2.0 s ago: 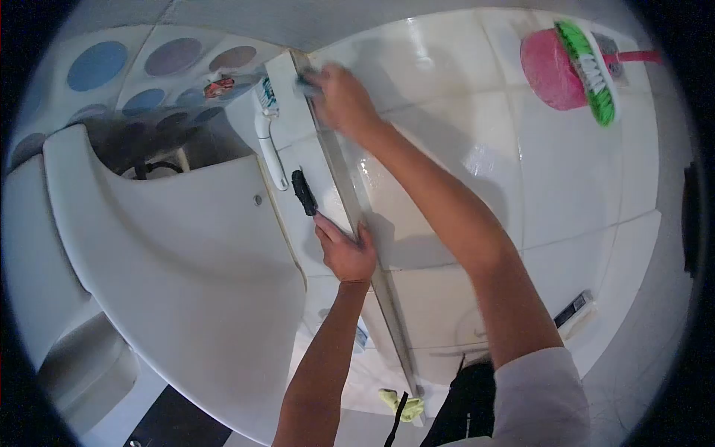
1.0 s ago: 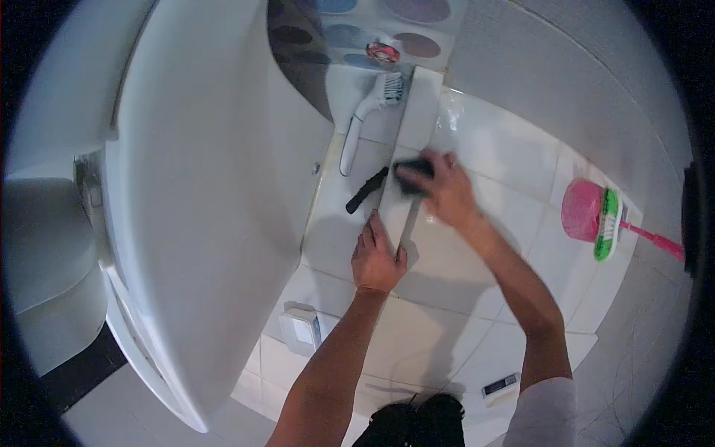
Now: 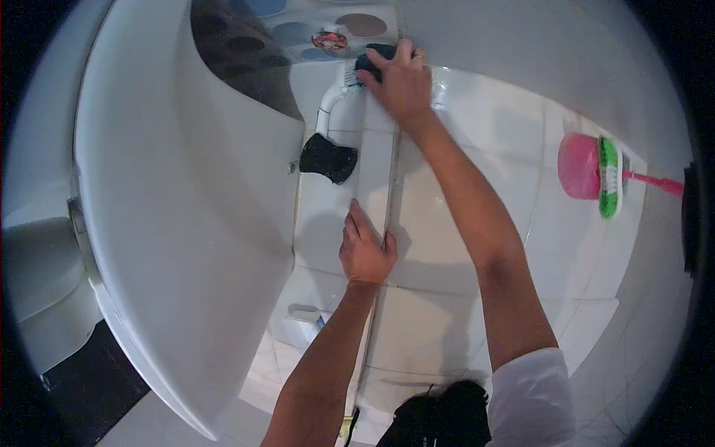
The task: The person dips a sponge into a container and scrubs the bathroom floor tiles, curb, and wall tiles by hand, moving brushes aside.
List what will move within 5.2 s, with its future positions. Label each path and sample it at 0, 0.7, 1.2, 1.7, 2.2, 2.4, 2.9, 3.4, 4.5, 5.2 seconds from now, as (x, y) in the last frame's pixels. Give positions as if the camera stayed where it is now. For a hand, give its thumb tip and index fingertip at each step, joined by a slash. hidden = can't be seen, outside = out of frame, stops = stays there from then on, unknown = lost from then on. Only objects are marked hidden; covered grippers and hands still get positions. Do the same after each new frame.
dark green scouring sponge: (374, 61) (392, 73) (403, 60) (376, 59) (349, 65) (351, 63) (354, 60) (388, 59) hidden (445, 63)
right hand: (360, 81)/(368, 58) (372, 98)/(381, 70) (399, 61)/(410, 66) (364, 79)/(381, 53) (347, 74)/(355, 52) (347, 70)/(359, 72) (349, 71)/(352, 48) (375, 71)/(414, 64) (388, 58)/(383, 47) (445, 73)/(431, 50)

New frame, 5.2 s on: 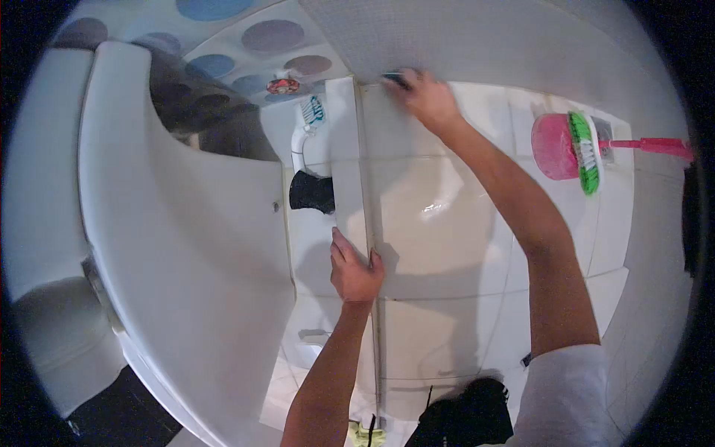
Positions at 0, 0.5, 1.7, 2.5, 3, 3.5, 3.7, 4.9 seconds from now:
dark green scouring sponge: (395, 80) (369, 89) (522, 279) (545, 359) (545, 375) (422, 161) (364, 107) (379, 109)
right hand: (398, 89)/(379, 71) (361, 80)/(375, 92) (523, 290)/(525, 268) (543, 364)/(552, 354) (556, 371)/(546, 376) (432, 159)/(417, 161) (368, 113)/(370, 100) (380, 132)/(373, 111)

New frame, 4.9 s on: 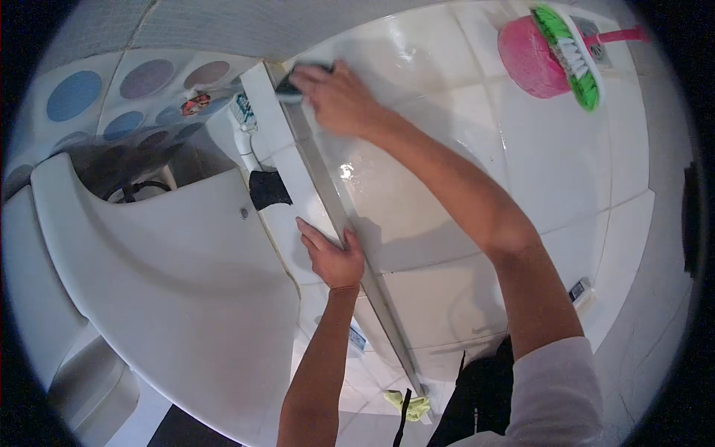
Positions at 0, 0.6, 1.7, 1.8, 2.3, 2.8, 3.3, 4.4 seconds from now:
dark green scouring sponge: (299, 82) (412, 28) (300, 78) (304, 86) (280, 76) (283, 73) (282, 78) (292, 98)
right hand: (307, 106)/(296, 86) (392, 45)/(408, 20) (320, 81)/(287, 72) (324, 92)/(294, 80) (292, 89)/(278, 61) (285, 80)/(291, 80) (286, 65)/(295, 65) (305, 104)/(287, 81)

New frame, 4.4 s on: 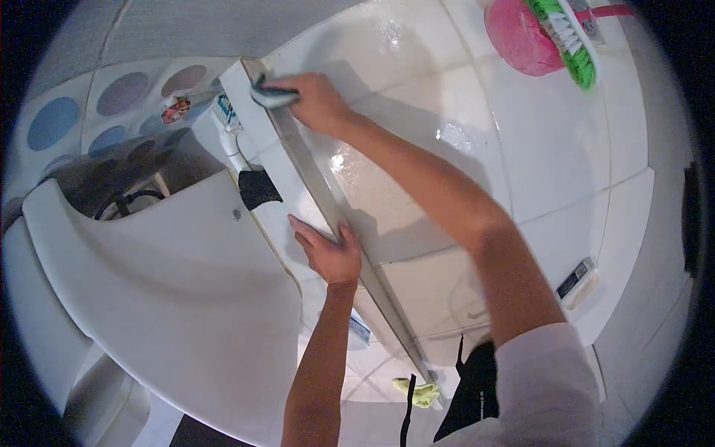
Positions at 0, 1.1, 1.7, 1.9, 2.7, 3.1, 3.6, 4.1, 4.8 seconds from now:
dark green scouring sponge: (273, 94) (290, 81) (267, 75) (255, 63) (263, 69) (323, 72) (337, 43) (329, 67) (280, 66)
right hand: (287, 99)/(267, 77) (284, 91)/(285, 73) (263, 86)/(257, 62) (259, 75)/(257, 56) (268, 73)/(255, 61) (332, 79)/(318, 71) (349, 53)/(336, 44) (345, 89)/(326, 63) (288, 90)/(274, 72)

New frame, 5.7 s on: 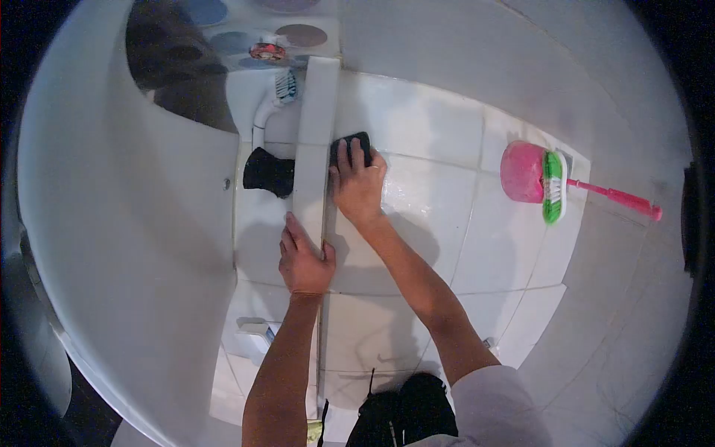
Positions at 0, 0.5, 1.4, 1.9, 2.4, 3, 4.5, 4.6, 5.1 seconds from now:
dark green scouring sponge: (350, 150) (356, 127) (337, 119) (313, 158) (310, 195) (284, 226) (278, 244) (276, 260) (294, 336)
left hand: (325, 247)/(285, 215) (326, 247)/(286, 215) (321, 250)/(285, 217) (322, 248)/(284, 215) (319, 249)/(286, 218) (270, 412)/(253, 407) (304, 392)/(286, 390) stops
right hand: (340, 168)/(344, 144) (354, 149)/(349, 125) (332, 124)/(332, 109) (308, 162)/(307, 136) (315, 221)/(297, 204) (292, 247)/(281, 225) (278, 252)/(275, 232) (280, 271)/(274, 253) (304, 348)/(294, 335)

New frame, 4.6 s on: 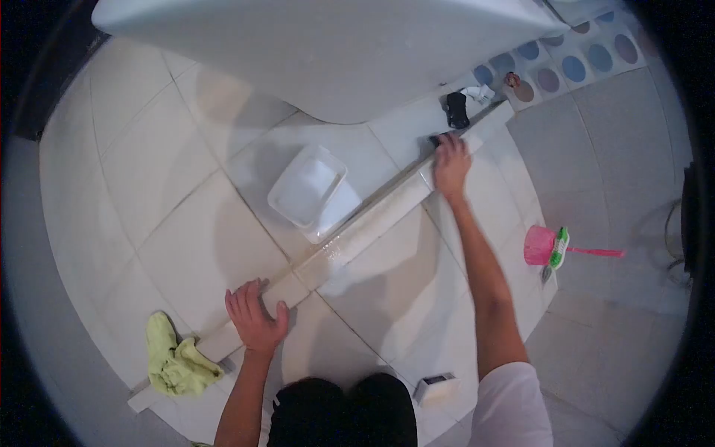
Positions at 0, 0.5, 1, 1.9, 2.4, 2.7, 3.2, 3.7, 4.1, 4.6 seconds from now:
dark green scouring sponge: (441, 141) (395, 201) (392, 184) (315, 270) (285, 279) (291, 290) (320, 268) (365, 263) (357, 250) (406, 212)
left hand: (279, 304)/(257, 282) (280, 301)/(257, 279) (281, 303)/(260, 280) (206, 330)/(196, 314) (170, 326)/(159, 307) (180, 307)/(172, 288) (244, 292)/(249, 275) (357, 227)/(368, 208) (452, 182)/(459, 162) (469, 162)/(448, 151)
right hand: (437, 148)/(438, 138) (389, 222)/(388, 202) (387, 203)/(390, 183) (316, 290)/(305, 271) (291, 296)/(278, 280) (292, 311)/(279, 297) (323, 283)/(314, 267) (347, 270)/(362, 251) (347, 257)/(369, 250) (395, 215)/(414, 212)

